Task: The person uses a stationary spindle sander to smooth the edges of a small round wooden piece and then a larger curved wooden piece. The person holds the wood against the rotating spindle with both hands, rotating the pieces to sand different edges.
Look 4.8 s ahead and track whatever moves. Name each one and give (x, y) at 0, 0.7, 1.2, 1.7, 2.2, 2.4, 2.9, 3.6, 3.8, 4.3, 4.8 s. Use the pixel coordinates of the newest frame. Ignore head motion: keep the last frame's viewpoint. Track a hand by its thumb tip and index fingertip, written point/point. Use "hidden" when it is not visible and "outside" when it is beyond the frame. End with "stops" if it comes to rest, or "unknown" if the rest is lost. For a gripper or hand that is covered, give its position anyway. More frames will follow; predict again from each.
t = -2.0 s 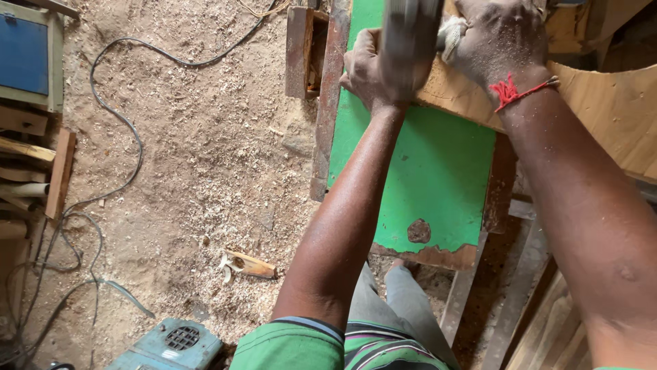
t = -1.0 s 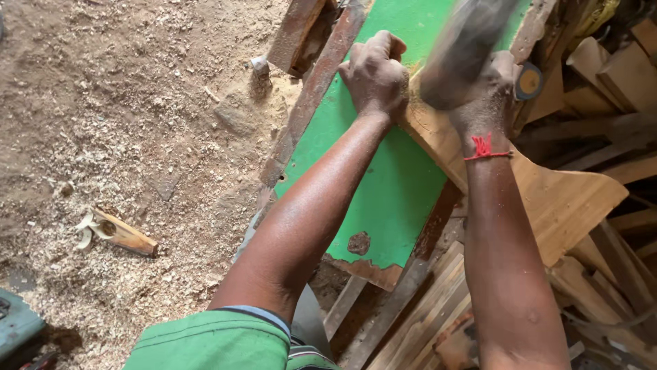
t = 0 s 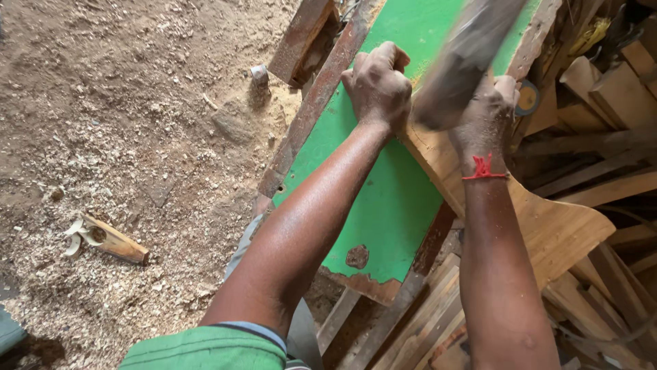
large curved wooden piece: (513, 206) (511, 207) (506, 208) (504, 209) (501, 210) (500, 210) (499, 215) (496, 211) (496, 212) (504, 221) (501, 226)
right hand: (444, 90)/(470, 69) (443, 96)/(475, 69) (449, 96)/(476, 69) (442, 93)/(472, 78) (438, 91)/(467, 85) (452, 89)/(465, 60) (447, 90)/(466, 55) (448, 93)/(472, 53) (448, 91)/(468, 59) (448, 93)/(474, 61) (435, 102)/(476, 84)

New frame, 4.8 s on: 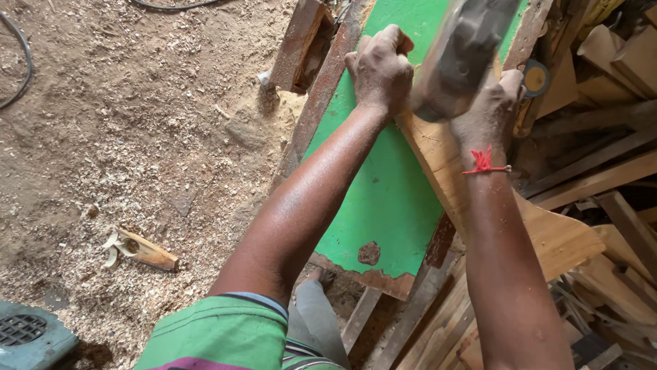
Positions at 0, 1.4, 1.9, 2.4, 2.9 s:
large curved wooden piece: (518, 211) (442, 200) (436, 199) (433, 201) (422, 202)
left hand: (398, 48)/(407, 47) (424, 49)/(410, 46) (421, 55)/(417, 45) (428, 53)/(418, 48) (415, 57)/(404, 33)
right hand: (439, 89)/(481, 66) (449, 85)/(497, 46) (479, 77)/(495, 77) (458, 97)/(497, 53) (446, 82)/(487, 58)

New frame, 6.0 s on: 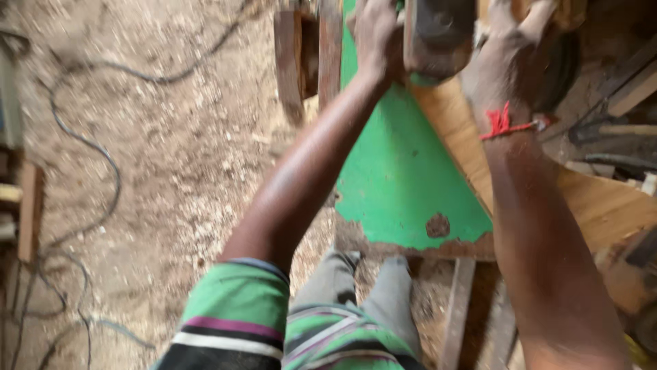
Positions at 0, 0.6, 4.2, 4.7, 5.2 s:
large curved wooden piece: (480, 164) (487, 167) hidden hidden (497, 142)
right hand: (468, 22)/outside (487, 19)/outside unknown

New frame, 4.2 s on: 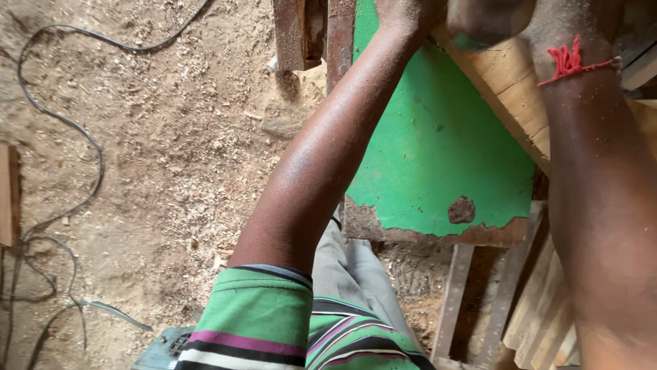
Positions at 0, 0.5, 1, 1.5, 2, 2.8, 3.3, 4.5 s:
large curved wooden piece: hidden hidden (531, 112) (530, 113) (518, 117) (504, 123) (568, 136) (557, 136)

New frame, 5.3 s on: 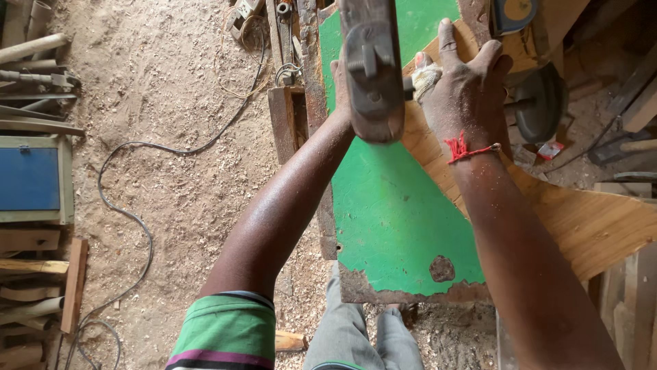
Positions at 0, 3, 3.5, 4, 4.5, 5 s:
large curved wooden piece: (526, 200) (470, 172) (461, 170) (456, 176) (455, 177) (457, 183)
right hand: (418, 61)/(445, 24) (455, 232)/(472, 180) (448, 235)/(461, 185) (441, 239)/(455, 189) (439, 245)/(456, 193) (435, 248)/(458, 198)

